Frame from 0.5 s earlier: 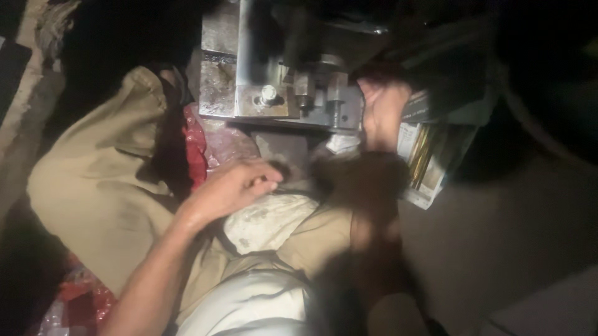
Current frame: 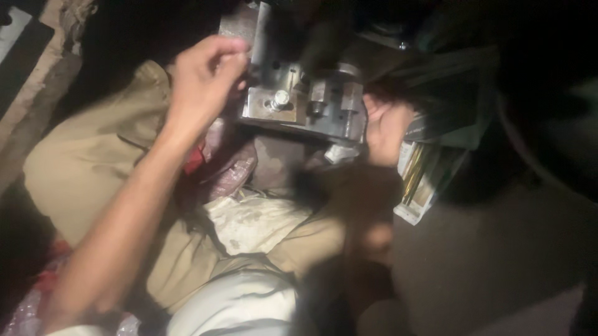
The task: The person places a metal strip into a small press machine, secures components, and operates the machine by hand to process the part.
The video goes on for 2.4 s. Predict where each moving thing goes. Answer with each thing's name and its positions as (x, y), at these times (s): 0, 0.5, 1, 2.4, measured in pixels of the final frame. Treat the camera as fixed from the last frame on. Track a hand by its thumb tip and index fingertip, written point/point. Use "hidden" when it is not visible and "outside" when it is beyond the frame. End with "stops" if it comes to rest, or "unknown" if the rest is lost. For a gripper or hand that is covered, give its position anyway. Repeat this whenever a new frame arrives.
left hand: (242, 61)/(246, 52) (265, 57)/(272, 32) (270, 53)/(272, 35) (270, 64)/(261, 30)
right hand: (395, 94)/(391, 87) (390, 97)/(389, 101) (400, 95)/(399, 90) (406, 93)/(400, 96)

